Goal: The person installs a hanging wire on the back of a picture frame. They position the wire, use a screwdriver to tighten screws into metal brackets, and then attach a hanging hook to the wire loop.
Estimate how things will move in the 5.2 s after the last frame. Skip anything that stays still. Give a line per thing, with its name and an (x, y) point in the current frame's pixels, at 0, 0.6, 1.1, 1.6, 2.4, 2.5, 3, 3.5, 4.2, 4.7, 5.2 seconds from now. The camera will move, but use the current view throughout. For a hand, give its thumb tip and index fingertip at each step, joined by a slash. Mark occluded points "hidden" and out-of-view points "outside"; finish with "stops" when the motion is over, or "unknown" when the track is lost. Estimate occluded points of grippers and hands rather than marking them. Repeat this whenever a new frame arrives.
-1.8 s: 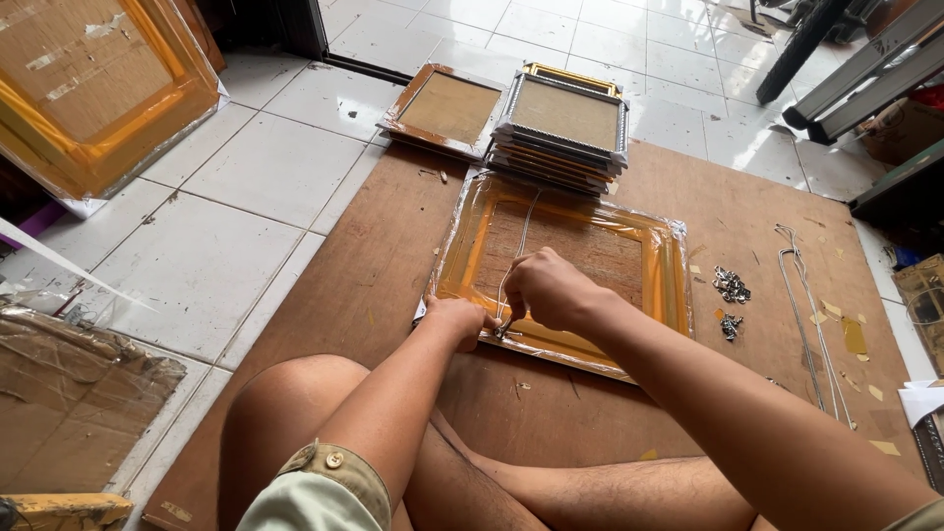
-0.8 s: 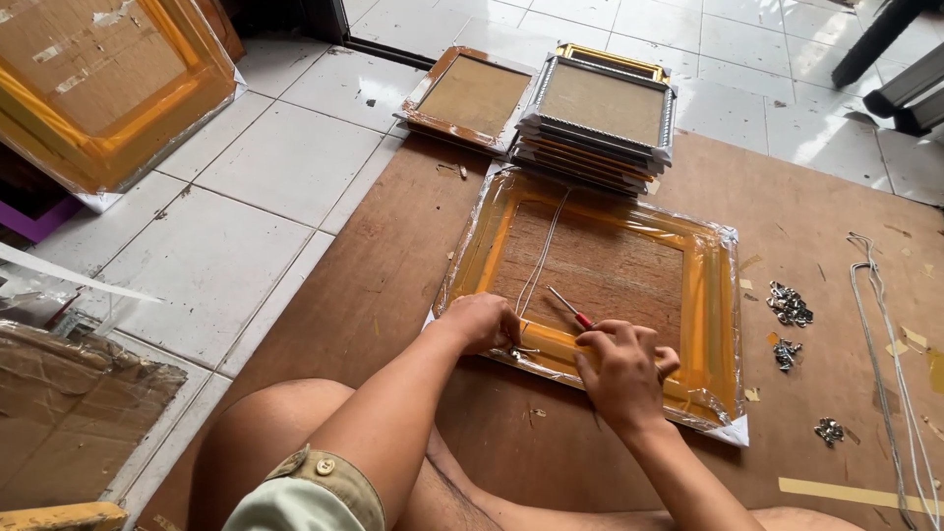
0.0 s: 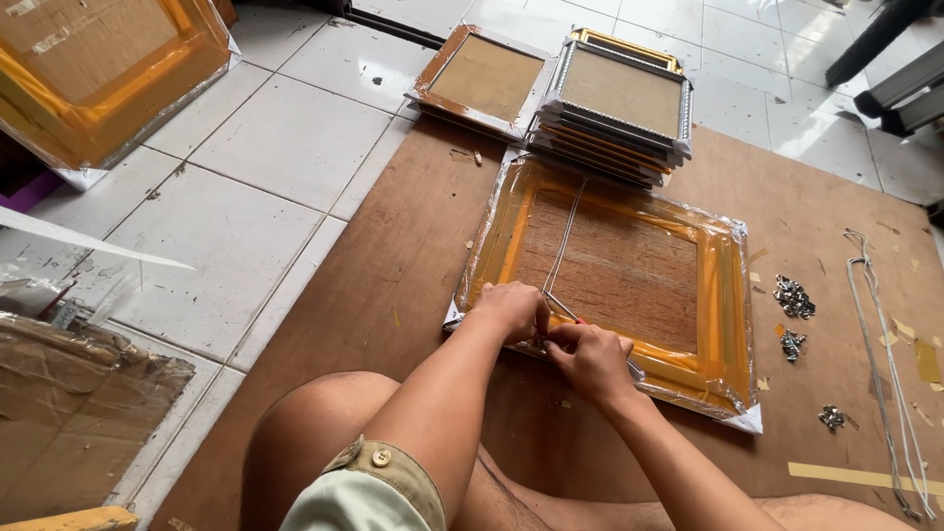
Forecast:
large gold picture frame: (609, 283) (609, 283) (609, 283) (609, 283) (609, 283) (609, 283) (609, 283) (609, 283) (610, 284) (618, 328) (617, 331)
red and clear screwdriver: (578, 322) (607, 320) (607, 320) (607, 320) (607, 320) (607, 320) (607, 320) (607, 320) (607, 320) (607, 320) (613, 383)
white hanging wire loop: (563, 248) (577, 248) (573, 249) (569, 245) (572, 249) (568, 247) (563, 312) stops
small metal screw: (543, 344) (584, 329) (575, 322) hidden hidden hidden (832, 351) (821, 342) hidden hidden hidden
left hand: (535, 328)/(549, 331) (579, 324)/(590, 324) (567, 316)/(579, 318) (561, 316)/(562, 311) (567, 318)/(554, 318) (564, 321)/(548, 321) (568, 319)/(568, 300) (555, 317)/(554, 304) (525, 262)/(474, 255) (513, 296)/(453, 281) (575, 312)/(568, 256)
right hand: (546, 346)/(545, 340) (585, 336)/(583, 326) (579, 327)/(579, 318) (608, 333)/(604, 318) (870, 405)/(860, 394) (877, 400)/(871, 389) (838, 359)/(827, 352) (830, 352)/(814, 341) (731, 351)/(727, 333) (754, 391)/(760, 387) (636, 450)/(676, 436)

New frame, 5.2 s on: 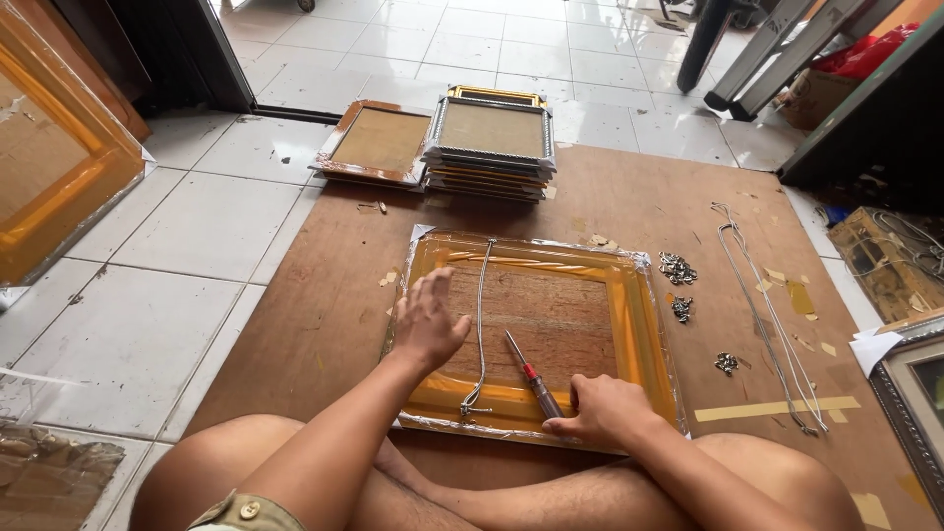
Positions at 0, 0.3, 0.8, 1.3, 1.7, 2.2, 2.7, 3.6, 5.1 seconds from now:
red and clear screwdriver: (534, 379) (539, 353) (557, 256) (515, 204) (508, 204) (508, 204) (509, 206) (502, 211) (510, 209)
left hand: (469, 318)/(452, 272) (482, 336)/(470, 287) (487, 352)/(472, 312) (484, 344)/(482, 305) (483, 344)/(481, 305) (483, 345)/(482, 305) (483, 345)/(481, 306) (483, 347)/(482, 307) (484, 355)/(480, 317)
right hand: (544, 428)/(581, 409) (563, 369)/(557, 384) (570, 240)/(572, 242) (510, 173)/(528, 183) (499, 174)/(517, 181) (499, 176)/(515, 183) (486, 172)/(525, 184) (496, 198)/(494, 190) (490, 182)/(515, 191)

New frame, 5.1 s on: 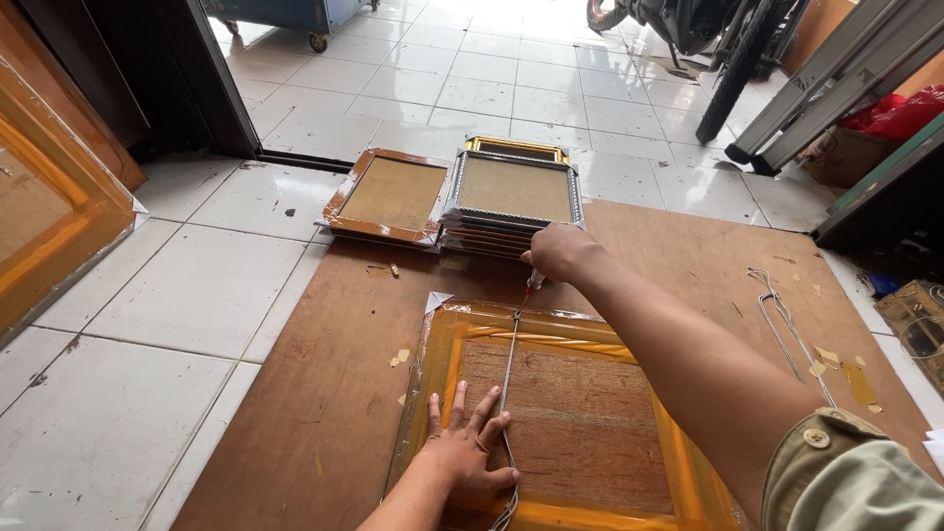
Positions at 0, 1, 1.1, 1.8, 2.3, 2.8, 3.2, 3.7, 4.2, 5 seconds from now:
right hand: (520, 256)/(548, 267) (542, 257)/(540, 268) (516, 264)/(537, 266) (509, 249)/(539, 217) (537, 279)/(530, 268) (499, 273)/(529, 225) (521, 276)/(534, 272) (527, 282)/(512, 237) (522, 269)/(528, 270) (522, 255)/(542, 265)

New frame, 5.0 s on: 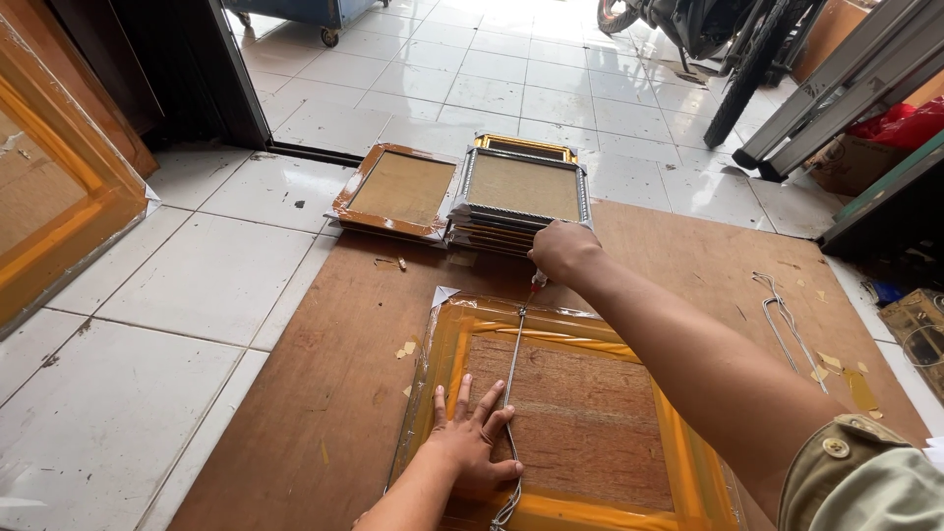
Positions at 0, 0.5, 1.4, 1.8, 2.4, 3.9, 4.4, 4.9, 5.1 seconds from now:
red and clear screwdriver: (538, 277) (534, 276) (535, 275) (544, 277) (532, 281) (532, 284) (526, 292) (595, 364) (597, 414)
right hand: (528, 253)/(547, 263) (549, 262)/(505, 250) (557, 258)/(512, 235) (541, 242)/(557, 259) (536, 279)/(505, 234) (544, 257)/(537, 270) (538, 289)/(506, 268) (606, 377)/(602, 360) (607, 432)/(607, 408)

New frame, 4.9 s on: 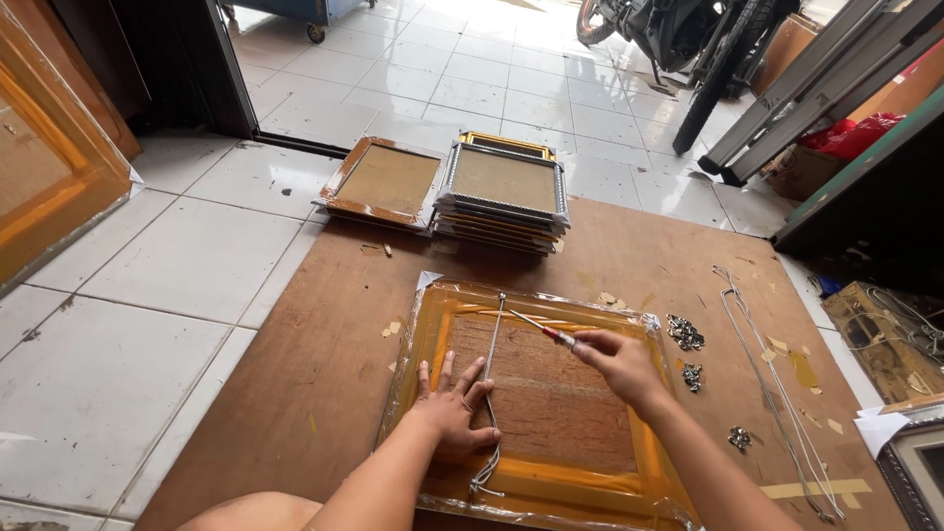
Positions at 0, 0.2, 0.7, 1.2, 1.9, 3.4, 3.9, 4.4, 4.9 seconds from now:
red and clear screwdriver: (563, 338) (565, 386) (542, 394) (554, 428) stops
white hanging wire loop: (488, 388) (488, 388) (488, 388) (488, 388) (491, 367) (510, 440) (503, 440) (508, 433) (521, 430)
small metal screw: (501, 296) (501, 296) (501, 296) (501, 296) (504, 280) (679, 345) (752, 397) (707, 381) hidden
left hand: (502, 435)/(493, 383) (502, 436)/(494, 381) (498, 418)/(491, 360) (504, 424)/(491, 366) (505, 424)/(491, 367) (543, 396)/(537, 396) (544, 394)/(535, 407) (537, 391)/(530, 403) (558, 382)/(553, 390)
right hand: (574, 351)/(571, 337) (575, 404)/(575, 382) (549, 402)/(551, 389) (518, 302)/(518, 301) (504, 273)/(506, 292) (675, 350)/(670, 346) (759, 404)/(741, 397) (711, 388)/(700, 383) (705, 359)/(698, 349)

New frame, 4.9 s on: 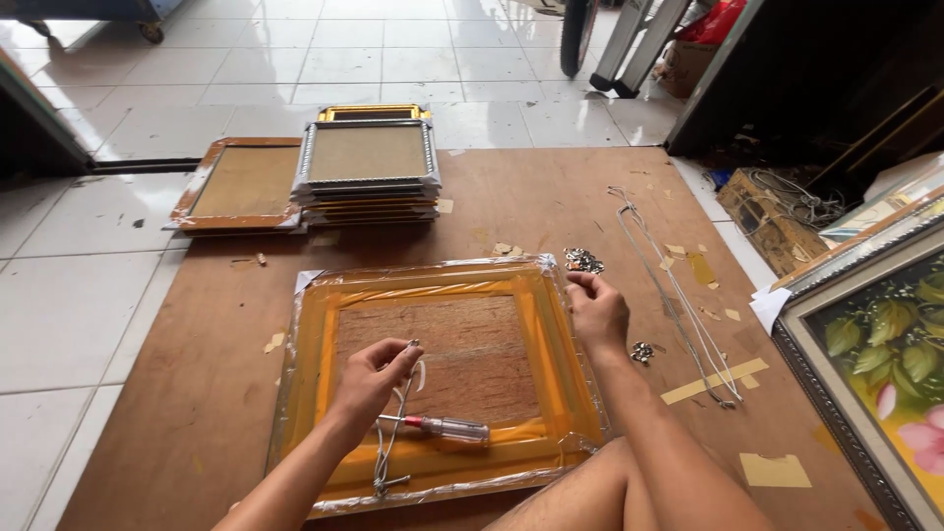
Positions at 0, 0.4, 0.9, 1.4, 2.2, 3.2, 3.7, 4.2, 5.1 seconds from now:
red and clear screwdriver: (437, 425) (437, 425) (437, 425) (467, 389) (430, 356) stops
white hanging wire loop: (398, 409) (400, 376) (361, 354) (412, 350) (408, 360) (410, 348) (411, 357) (418, 356) (417, 363)
left hand: (420, 352)/(421, 361) (375, 321)/(391, 315) (292, 310)/(293, 303) (361, 349)/(341, 333) (386, 403)/(369, 379) (422, 382)/(418, 365) (426, 380)/(422, 361) (434, 386)/(425, 365) (437, 398)/(433, 378)
right hand: (571, 288)/(566, 278) (403, 390)/(400, 375) (445, 412)/(444, 398) (497, 379)/(489, 387) (446, 398)/(454, 392) (423, 382)/(424, 376) (429, 377)/(427, 372) (436, 379)/(444, 379) (447, 388)/(462, 390)

